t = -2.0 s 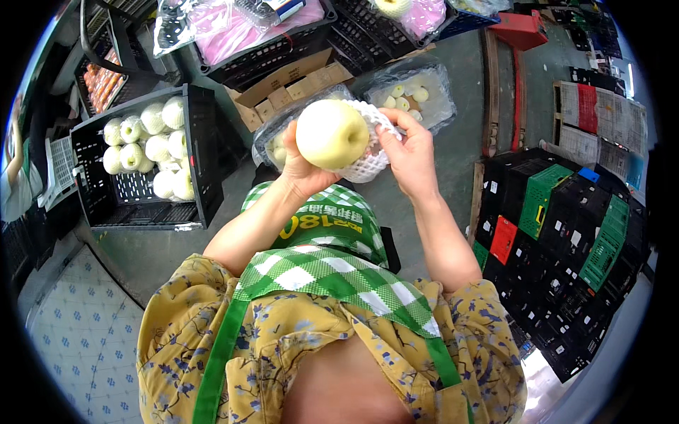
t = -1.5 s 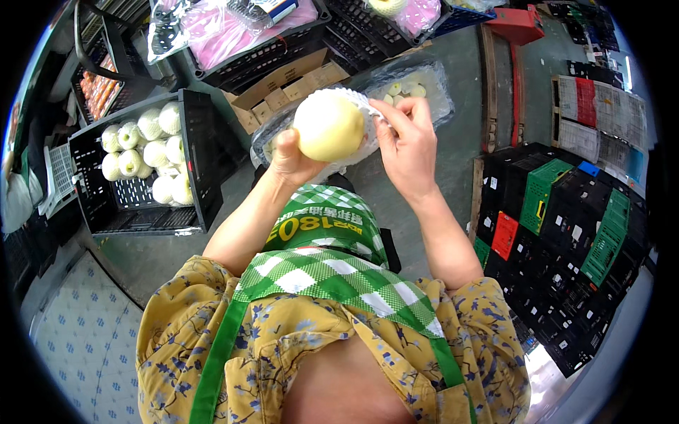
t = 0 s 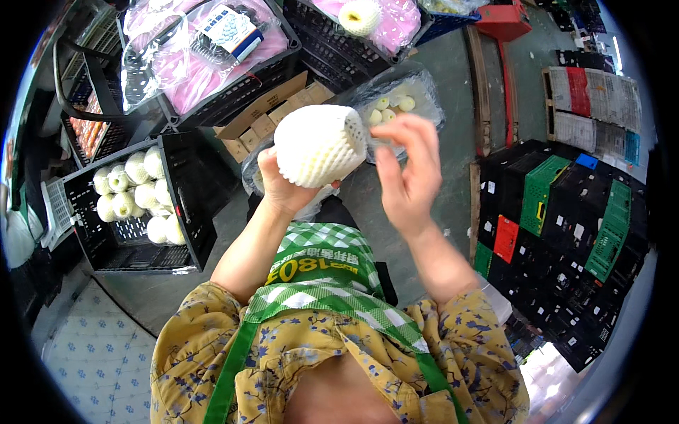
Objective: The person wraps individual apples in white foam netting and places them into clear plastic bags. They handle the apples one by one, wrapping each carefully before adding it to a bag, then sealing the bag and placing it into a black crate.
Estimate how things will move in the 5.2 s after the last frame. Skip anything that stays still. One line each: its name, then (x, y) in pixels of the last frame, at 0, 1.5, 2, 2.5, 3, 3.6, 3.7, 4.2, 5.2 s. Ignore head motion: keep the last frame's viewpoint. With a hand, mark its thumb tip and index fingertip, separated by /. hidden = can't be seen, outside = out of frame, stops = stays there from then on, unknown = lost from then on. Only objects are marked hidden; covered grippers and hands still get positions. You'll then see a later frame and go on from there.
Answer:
pale yellow apple: (316, 145) (371, 120) (422, 46) (396, 44) hidden hidden hidden hidden hidden
white foam net sleeve: (324, 145) (373, 120) (422, 44) (396, 44) hidden hidden hidden hidden hidden
pale yellow apple: hidden hidden hidden hidden (312, 151) (305, 166) (304, 166) (312, 170) (326, 146)
white foam net sleeve: hidden hidden hidden hidden (312, 151) (305, 166) (304, 166) (311, 169) (327, 163)
left hand: (266, 145)/(323, 123) (358, 121)/(364, 102) (390, 46)/(367, 22) (296, 100)/(282, 85) (291, 160)/(286, 156) (296, 174)/(295, 174) (296, 175)/(294, 174) (301, 173)/(298, 173) (311, 141)/(326, 141)
right hand: (359, 162)/(374, 134) (418, 190)/(420, 157) (414, 63)/(428, 31) (400, 40)/(385, 5) (316, 145)/(315, 144) (301, 173)/(314, 151) (302, 174)/(314, 152) (312, 168)/(315, 163) (329, 153)/(335, 127)

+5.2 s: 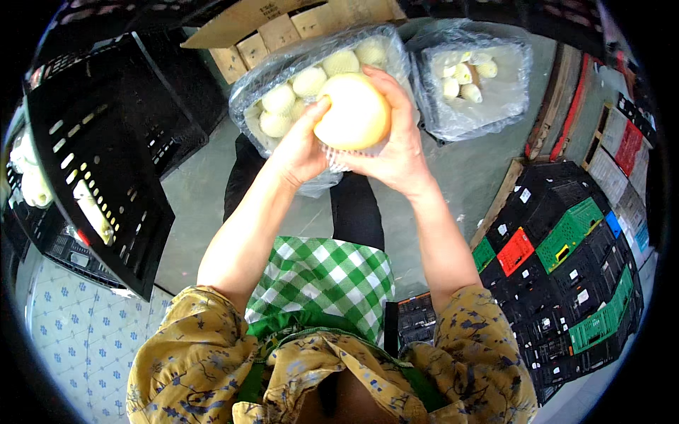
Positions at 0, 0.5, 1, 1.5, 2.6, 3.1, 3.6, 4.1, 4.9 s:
pale yellow apple: (352, 111) (379, 131) (435, 129) (479, 181) (558, 145) hidden hidden hidden hidden
white foam net sleeve: (345, 155) (342, 59) (426, 46) (444, 91) (563, 151) hidden hidden hidden hidden
left hand: (317, 93)/(353, 93) (358, 178)/(369, 67) (324, 42)/(425, 58) (467, 198)/(443, 80) (556, 220)/(516, 33) unknown
right hand: (356, 134)/(386, 75) (454, 96)/(404, 106) (403, 206)/(512, 131) (489, 235)/(499, 147) (603, 242)/(599, 144) unknown

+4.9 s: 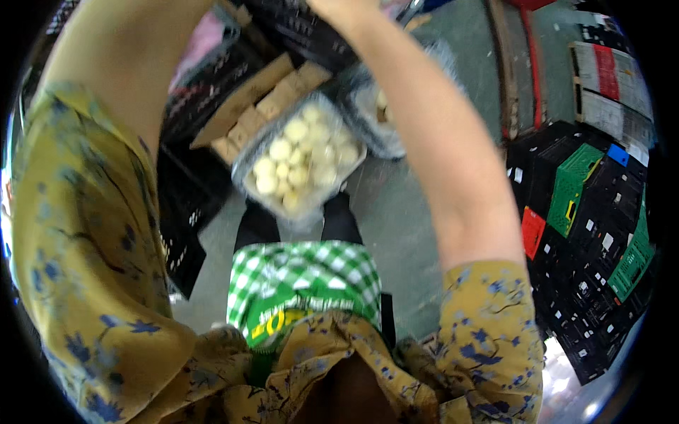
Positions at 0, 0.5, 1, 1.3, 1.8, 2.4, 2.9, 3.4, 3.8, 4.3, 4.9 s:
pale yellow apple: hidden (369, 153) (369, 153) (369, 153) (369, 153) (368, 153) (338, 149) (336, 149) (317, 162) (319, 167) (344, 177)
white foam net sleeve: hidden (369, 153) (369, 153) (369, 153) (369, 153) (368, 153) (337, 146) (353, 143) (354, 176) (358, 186) (331, 142)
right hand: outside (343, 52)/(363, 33) (331, 161)/(332, 151) (375, 162)/(375, 162) (359, 149)/(359, 138) (356, 157)/(375, 138) (351, 131)/(331, 135) (359, 133)/(358, 130) (360, 152)/(346, 146) (333, 196)/(346, 170) (340, 210)/(354, 167)

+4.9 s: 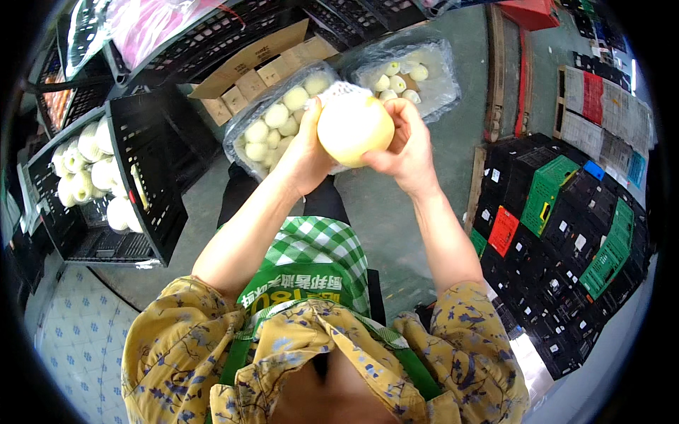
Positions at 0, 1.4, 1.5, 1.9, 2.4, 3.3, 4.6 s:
pale yellow apple: (355, 128) (348, 70) (364, 63) outside outside outside outside
white foam net sleeve: (344, 93) (355, 69) (371, 64) outside outside outside outside
left hand: (306, 91)/(358, 98) (364, 82)/(338, 35) (374, 64)/(358, 19) outside outside unknown
right hand: (361, 151)/(375, 112) (372, 119)/(394, 96) (398, 102)/(433, 51) outside outside outside outside

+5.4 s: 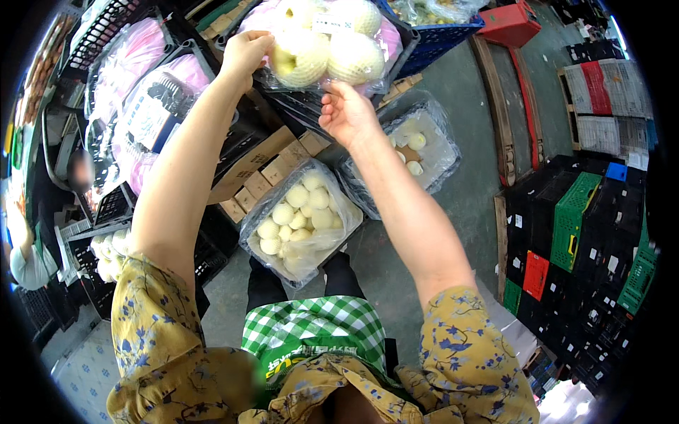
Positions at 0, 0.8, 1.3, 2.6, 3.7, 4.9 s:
pale yellow apple: (355, 57) (353, 66) (351, 92) hidden hidden hidden
white foam net sleeve: (355, 57) (353, 66) (351, 92) hidden hidden hidden
apple in white foam net: (300, 13) (289, 30) (234, 117) hidden hidden hidden
pale yellow apple: (298, 57) (304, 67) (328, 115) (97, 323) (124, 314) (122, 303)
white foam net sleeve: (298, 57) (305, 66) (333, 112) (99, 320) (126, 313) (122, 302)
pale yellow apple: (354, 17) (358, 19) (351, 40) hidden hidden hidden
white foam net sleeve: (354, 17) (358, 19) (351, 40) hidden hidden hidden
clear plastic clamshell box: (326, 42) (327, 52) (318, 92) (99, 313) (121, 306) (121, 301)
left hand: (271, 39)/(272, 35) (287, 43)/(283, 52) (302, 106)/(306, 112) (138, 347)/(139, 337) (104, 309)/(101, 301) (88, 289)/(97, 282)
right hand: (336, 80)/(327, 87) (340, 83)/(336, 90) (388, 107)/(378, 99) (91, 302)/(94, 299) (127, 293)/(126, 286) (101, 263)/(96, 254)

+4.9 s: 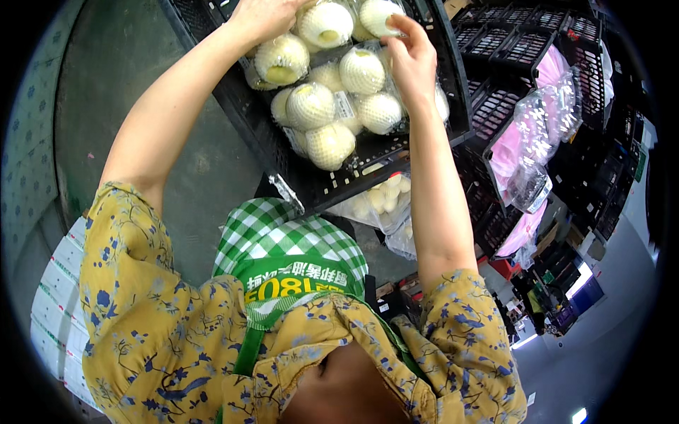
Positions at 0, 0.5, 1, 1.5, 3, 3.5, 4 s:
clear plastic clamshell box: hidden hidden hidden hidden (538, 116) (577, 203) (543, 265)
left hand: outside (312, 106)/(338, 97) (336, 90)/(352, 74) (368, 55)/(384, 51) (515, 138)/(509, 101) (517, 128)/(503, 84) (507, 132)/(493, 115)
right hand: (391, 40)/(394, 19) (348, 153)/(347, 134) (364, 129)/(373, 114) (397, 122)/(405, 109) (523, 150)/(524, 146) (592, 209)/(586, 205) (528, 262)/(530, 263)

